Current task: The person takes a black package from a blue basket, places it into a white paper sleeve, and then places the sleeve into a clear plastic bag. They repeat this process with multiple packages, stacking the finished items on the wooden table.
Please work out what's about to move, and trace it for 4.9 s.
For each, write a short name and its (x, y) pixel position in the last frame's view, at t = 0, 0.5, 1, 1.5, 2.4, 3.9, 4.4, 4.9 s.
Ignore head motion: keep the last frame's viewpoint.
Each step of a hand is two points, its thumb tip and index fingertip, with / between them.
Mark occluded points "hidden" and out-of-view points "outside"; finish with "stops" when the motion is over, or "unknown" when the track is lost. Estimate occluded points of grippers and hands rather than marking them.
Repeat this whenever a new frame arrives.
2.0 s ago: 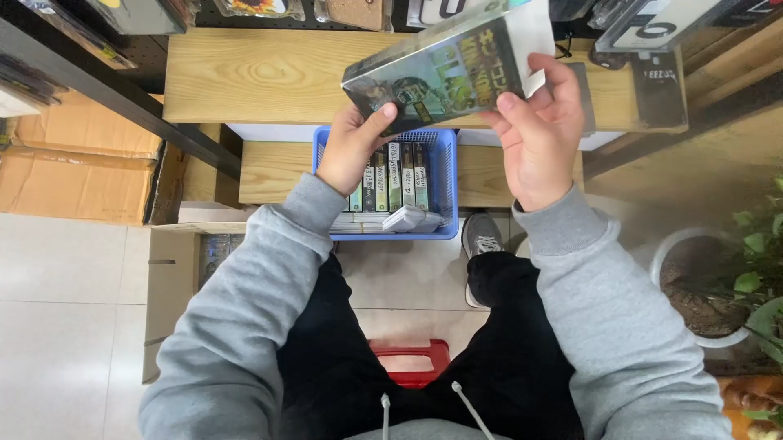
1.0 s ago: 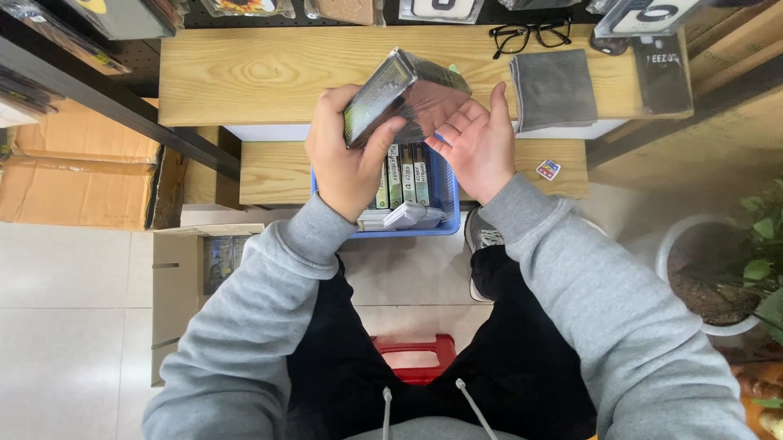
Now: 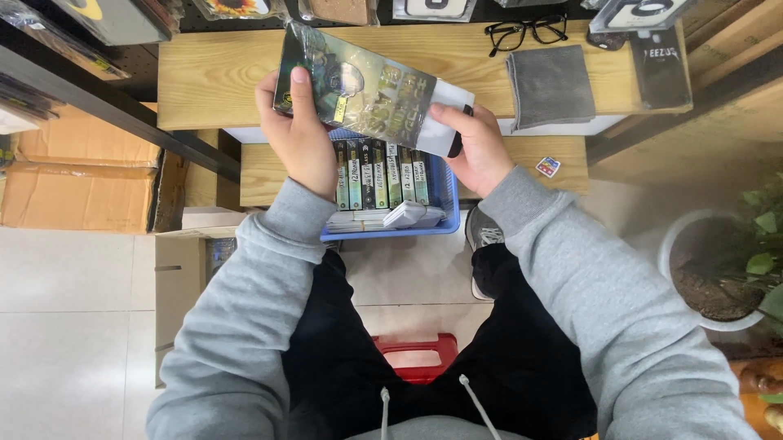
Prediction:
green holographic screen protector box: (355, 88) (296, 72) (314, 81) (301, 80) (295, 74) (294, 81) stops
stack of white-sleeved screen protectors: (445, 119) (468, 75) (462, 91) (452, 107) (450, 81) (408, 88) (410, 94) (423, 71)
left hand: (295, 74)/(296, 76) (257, 94)/(252, 95) (297, 115)/(297, 125) (288, 114)/(288, 122) (334, 125)/(301, 88) (403, 77)/(387, 48) (420, 93)/(399, 61) (437, 80)/(426, 63)
right hand: (432, 110)/(433, 96) (505, 78)/(514, 71) (498, 85)/(508, 78) (480, 92)/(495, 84) (467, 77)/(499, 76) (390, 151)/(387, 131) (388, 154)/(381, 132) (418, 97)/(426, 88)

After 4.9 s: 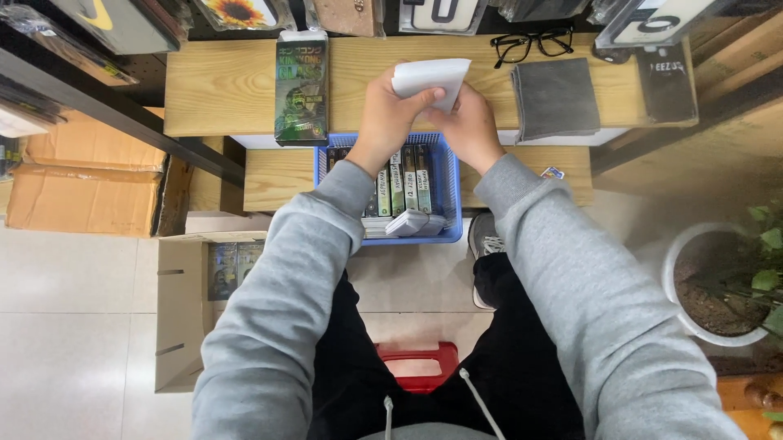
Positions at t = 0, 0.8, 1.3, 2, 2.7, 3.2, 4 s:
stack of white-sleeved screen protectors: (429, 83) (435, 73) (416, 105) (409, 93) (412, 96) (412, 97) (404, 93)
left hand: (443, 92)/(433, 75) (415, 111)/(419, 68) (403, 107)/(402, 98) (415, 153)/(394, 86) (404, 149)/(391, 88) (404, 148)/(393, 93) (407, 148)/(410, 105)
right hand: (424, 108)/(432, 99) (440, 96)/(443, 79) (433, 115)/(429, 108) (430, 124)/(435, 100) (429, 125)/(440, 113) (435, 124)/(444, 109) (426, 116)/(434, 109)

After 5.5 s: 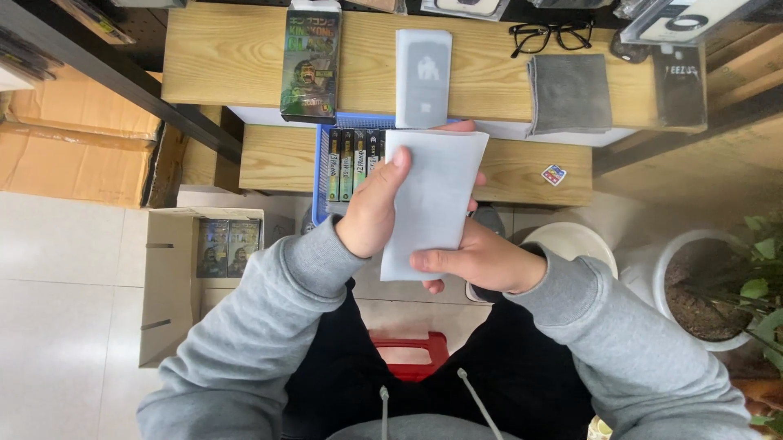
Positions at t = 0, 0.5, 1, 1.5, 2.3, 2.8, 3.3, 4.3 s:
white paper sleeve: (432, 204) (437, 199) (446, 236) (469, 287) (447, 309) (442, 284) (425, 249) (394, 233)
black glass screen protector: hidden (434, 119) (460, 147) (505, 204) (484, 224) (457, 248) (436, 225) (402, 197)
left hand: (404, 149)/(468, 128) (416, 158)/(466, 159) (440, 186)/(474, 192) (496, 247)/(522, 254) (459, 197)/(524, 235) (435, 176)/(503, 215) (404, 158)/(473, 160) (355, 142)/(418, 119)
right hand: (414, 259)/(404, 255) (425, 241)/(417, 228) (559, 174)/(480, 138) (547, 175)/(495, 147) (558, 137)/(506, 152) (518, 165)/(472, 160) (468, 228)/(445, 152) (415, 305)/(373, 251)

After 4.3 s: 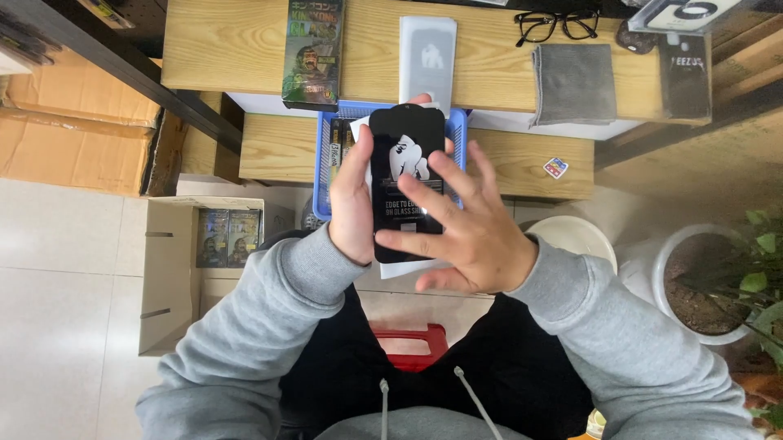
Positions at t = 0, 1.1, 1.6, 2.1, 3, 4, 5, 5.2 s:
white paper sleeve: (400, 220) (405, 222) (424, 236) (424, 230) (407, 224) (373, 207) (377, 197) (404, 210)
black glass screen protector: (409, 183) (415, 189) (438, 222) (435, 211) (400, 178) (361, 153) (397, 167) (431, 194)
left hand: (362, 126)/(426, 104) (373, 130)/(439, 117) (423, 162)/(465, 169) (404, 152)/(467, 140) (343, 126)/(412, 99) (290, 107)/(331, 73) (359, 121)/(376, 89) (418, 157)/(428, 115)
right hand: (419, 292)/(378, 238) (409, 297)/(372, 247) (461, 232)/(428, 163) (475, 209)/(464, 125) (466, 244)/(437, 162) (439, 276)/(403, 213) (439, 303)/(397, 244) (457, 262)/(415, 201)

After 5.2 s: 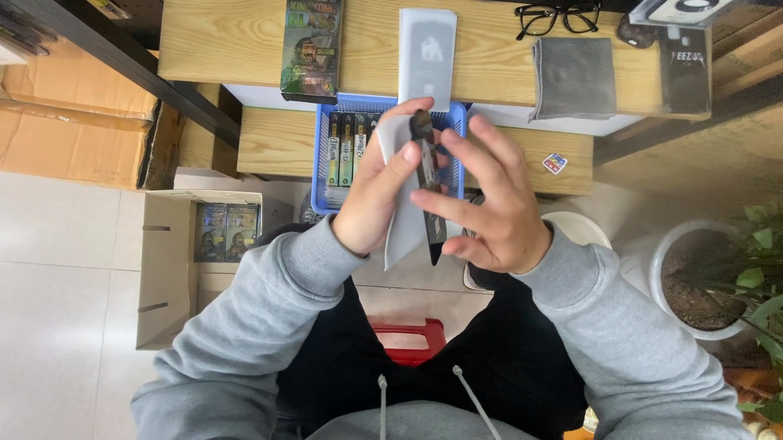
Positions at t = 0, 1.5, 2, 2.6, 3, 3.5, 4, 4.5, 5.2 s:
white paper sleeve: (403, 202) (403, 154) (412, 164) (414, 171) stops
black glass screen protector: (429, 186) (514, 169) (513, 167) (510, 166) (513, 169) stops
left hand: (417, 148)/(427, 107) (400, 110)/(405, 122) (411, 129)/(412, 135) (417, 136)/(413, 134) stops
right hand: (455, 253)/(413, 193) (586, 149)/(467, 147) (582, 138)/(465, 147) (576, 124)/(460, 150) (582, 128)/(461, 157) (586, 143)/(465, 162) (578, 158)/(463, 169) stops

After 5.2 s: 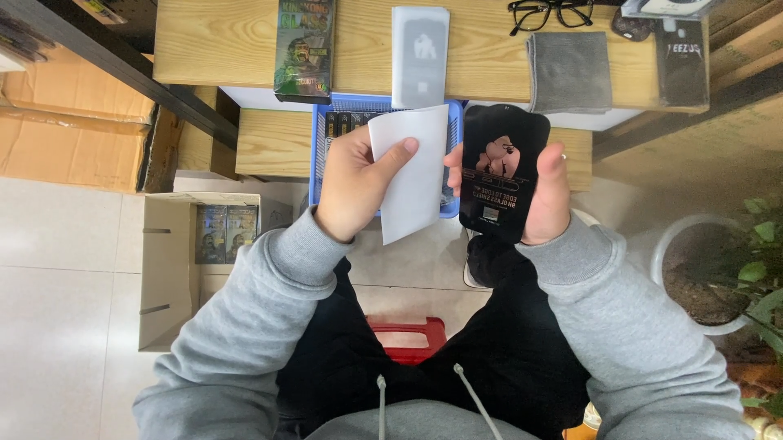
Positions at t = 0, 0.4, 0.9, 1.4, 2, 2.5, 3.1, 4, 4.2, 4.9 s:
white paper sleeve: (411, 172) (413, 168) (431, 160) (429, 179) (432, 194) (413, 174) (409, 170) (435, 212) (429, 197) (445, 129)
black glass screen protector: (503, 171) (503, 167) (549, 133) (492, 139) hidden hidden hidden hidden hidden hidden
left hand: (411, 139)/(408, 138) (418, 143)/(411, 138) (409, 166)/(421, 156) (448, 169)/(442, 166) (450, 166)/(444, 164) (414, 122)/(409, 135) (385, 121)/(392, 139) (454, 167)/(434, 181) (419, 135)/(422, 156) (442, 152)/(442, 174)
right hand: (569, 153)/(452, 167) (550, 160)/(486, 99) (614, 121)/(620, 66) (514, 151)/(532, 89) (449, 173)/(452, 150) (419, 205)/(418, 179) (390, 223)/(386, 236) (463, 146)/(471, 177) (438, 167)/(436, 179) (422, 176)/(423, 212)

